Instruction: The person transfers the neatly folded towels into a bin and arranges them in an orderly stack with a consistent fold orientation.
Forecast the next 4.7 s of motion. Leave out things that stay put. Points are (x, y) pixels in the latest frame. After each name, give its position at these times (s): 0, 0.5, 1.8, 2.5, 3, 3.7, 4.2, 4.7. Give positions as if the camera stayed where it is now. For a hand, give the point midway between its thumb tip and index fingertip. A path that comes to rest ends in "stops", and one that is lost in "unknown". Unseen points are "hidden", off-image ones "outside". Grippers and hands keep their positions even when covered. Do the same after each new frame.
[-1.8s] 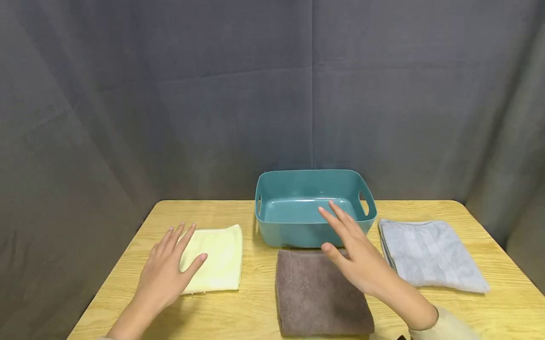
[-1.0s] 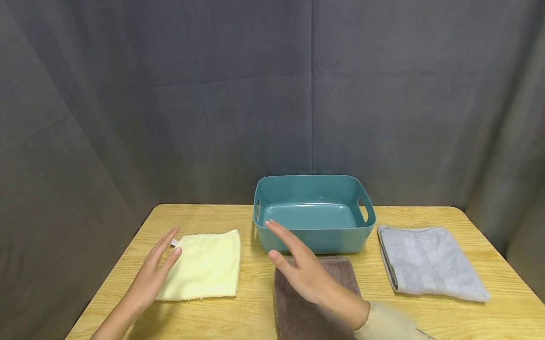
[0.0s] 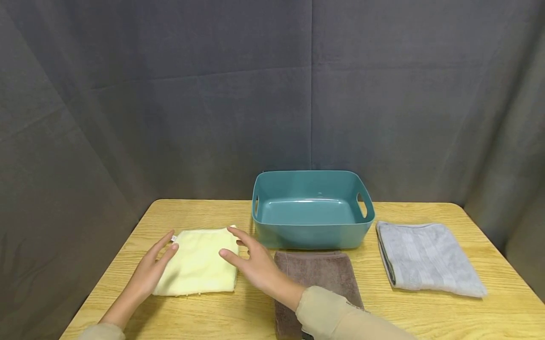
left hand: (182, 232) (182, 237) (178, 247) (183, 251) (183, 252) (180, 257) (180, 258) (184, 259)
right hand: (228, 233) (224, 231) (234, 242) (232, 250) (233, 252) (232, 249) (234, 253) (242, 255)

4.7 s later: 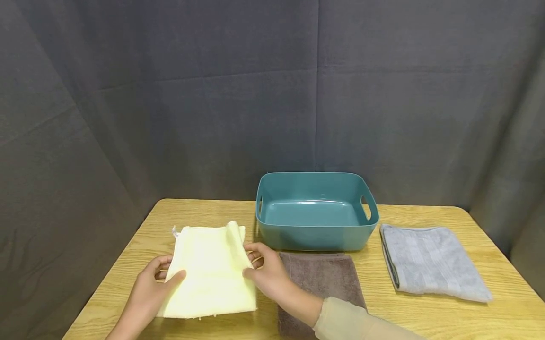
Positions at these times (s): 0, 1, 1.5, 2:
yellow folded towel: (209, 270) (239, 276) (259, 273) (276, 273)
left hand: (188, 258) (215, 262) (232, 260) (247, 260)
right hand: (245, 255) (277, 261) (296, 261) (311, 258)

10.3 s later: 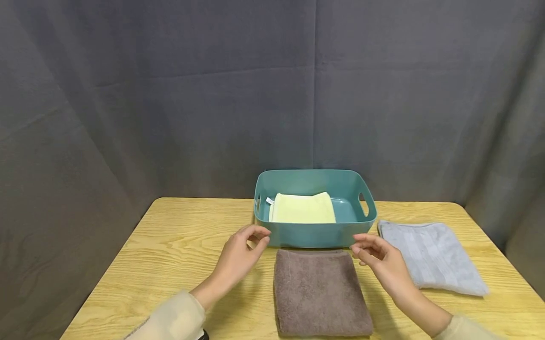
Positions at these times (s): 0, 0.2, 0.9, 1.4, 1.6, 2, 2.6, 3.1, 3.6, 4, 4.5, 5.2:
left hand: (272, 232) (272, 238) (276, 255) (280, 266) (279, 267) (281, 271) (284, 273) (289, 277) (288, 277) (288, 274) (284, 268) (286, 263)
right hand: (350, 237) (350, 244) (353, 259) (354, 265) (354, 268) (353, 270) (349, 270) (349, 274) (349, 277) (349, 274) (350, 270) (353, 266)

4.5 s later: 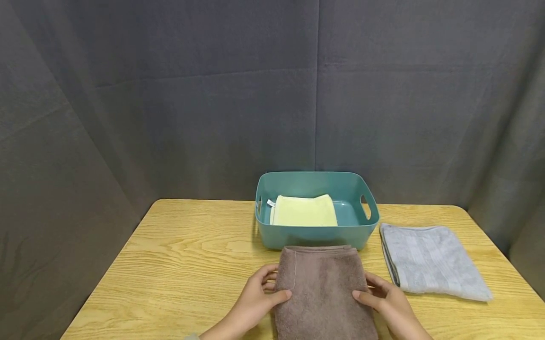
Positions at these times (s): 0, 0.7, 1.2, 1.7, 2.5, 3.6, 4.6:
brown folded towel: (323, 294) (325, 290) (327, 283) (329, 270) (328, 248) (323, 221) (318, 197)
left hand: (286, 271) (287, 266) (287, 257) (288, 245) (287, 227) (284, 204) (283, 185)
right hand: (352, 273) (355, 270) (359, 262) (362, 251) (360, 231) (354, 206) (348, 185)

